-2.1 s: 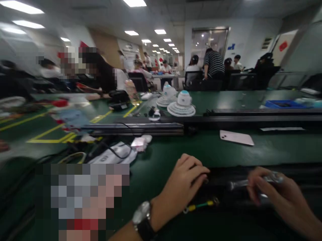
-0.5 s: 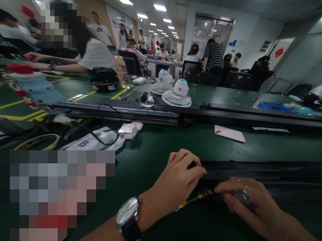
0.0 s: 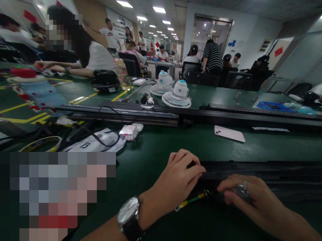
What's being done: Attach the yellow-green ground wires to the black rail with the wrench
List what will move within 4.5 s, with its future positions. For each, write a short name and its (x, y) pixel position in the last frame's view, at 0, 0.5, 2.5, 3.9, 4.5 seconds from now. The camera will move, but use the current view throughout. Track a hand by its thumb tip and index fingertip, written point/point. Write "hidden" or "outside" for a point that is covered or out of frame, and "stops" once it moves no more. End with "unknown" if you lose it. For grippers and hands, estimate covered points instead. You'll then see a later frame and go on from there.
silver metal wrench: (241, 191) (241, 195) (230, 176) (219, 174) (210, 174)
left hand: (198, 174)/(206, 174) (199, 174)/(206, 173) (205, 184)/(204, 179) (200, 173)/(205, 173) (199, 173)/(204, 173)
right hand: (228, 193)/(220, 193) (233, 200)/(221, 203) (230, 164)/(223, 175) (210, 180)/(211, 189) (205, 182)/(210, 190)

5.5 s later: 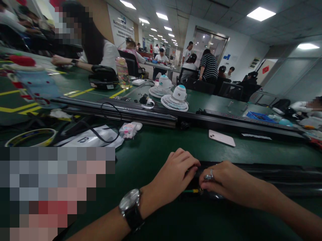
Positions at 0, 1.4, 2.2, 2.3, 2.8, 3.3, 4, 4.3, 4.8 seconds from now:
silver metal wrench: (207, 179) (210, 177) (210, 179) (210, 179) (216, 185) (222, 190) (224, 192) (227, 192) hidden
right hand: (202, 186)/(204, 191) (204, 183)/(210, 192) (205, 185)/(209, 194) (205, 185)/(207, 194) (209, 191)/(205, 197) (214, 197)/(207, 199) (224, 196)/(212, 202) (225, 192)/(208, 198) (225, 182)/(216, 192)

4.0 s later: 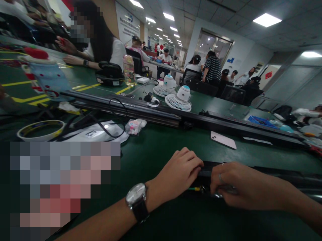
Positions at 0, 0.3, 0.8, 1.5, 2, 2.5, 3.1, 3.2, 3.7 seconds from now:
silver metal wrench: (226, 189) (229, 190) hidden hidden (211, 172) (229, 162) (229, 173) stops
left hand: (199, 170)/(203, 169) (199, 171)/(202, 169) (199, 171)/(204, 170) (189, 165)/(202, 169) unknown
right hand: (226, 194)/(214, 199) (228, 190)/(211, 195) (228, 181)/(218, 190) (228, 183)/(221, 177) (217, 181)/(217, 180) (229, 163)/(221, 166) (227, 176)/(220, 177) stops

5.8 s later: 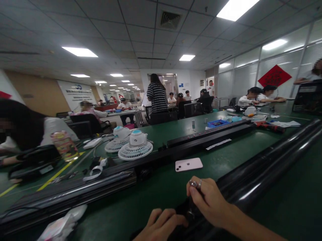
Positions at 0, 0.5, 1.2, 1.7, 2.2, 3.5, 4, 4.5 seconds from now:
silver metal wrench: (192, 199) (191, 199) (181, 200) (166, 207) (168, 213) (167, 220) (165, 216) (162, 218)
right hand: (191, 188)/(190, 198) (191, 185)/(189, 197) (182, 190)/(180, 198) (167, 201)/(165, 210) (169, 206)/(166, 214) (165, 222)/(164, 231) (165, 216)/(162, 226) (163, 212)/(162, 222)

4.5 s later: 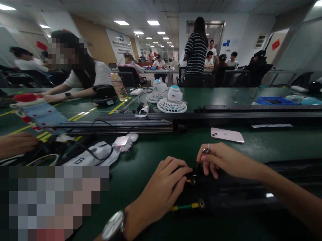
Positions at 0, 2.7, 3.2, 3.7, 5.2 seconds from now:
silver metal wrench: (200, 161) (196, 171) (199, 172) (196, 177) (194, 176)
right hand: (201, 157)/(199, 164) (206, 177)/(199, 175) (208, 172)/(202, 175) (206, 178)/(202, 185) (204, 175)/(199, 182)

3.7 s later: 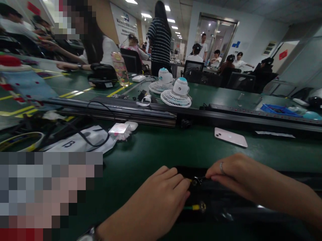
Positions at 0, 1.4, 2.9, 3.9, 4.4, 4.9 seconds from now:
left hand: (186, 194)/(191, 193) (186, 194)/(186, 199) (186, 193)/(188, 193) (185, 193)/(186, 195) stops
right hand: (213, 181)/(208, 188) (212, 177)/(204, 184) (210, 171)/(205, 174) (212, 177)/(211, 177) (206, 175)/(207, 173) (210, 172)/(210, 175)

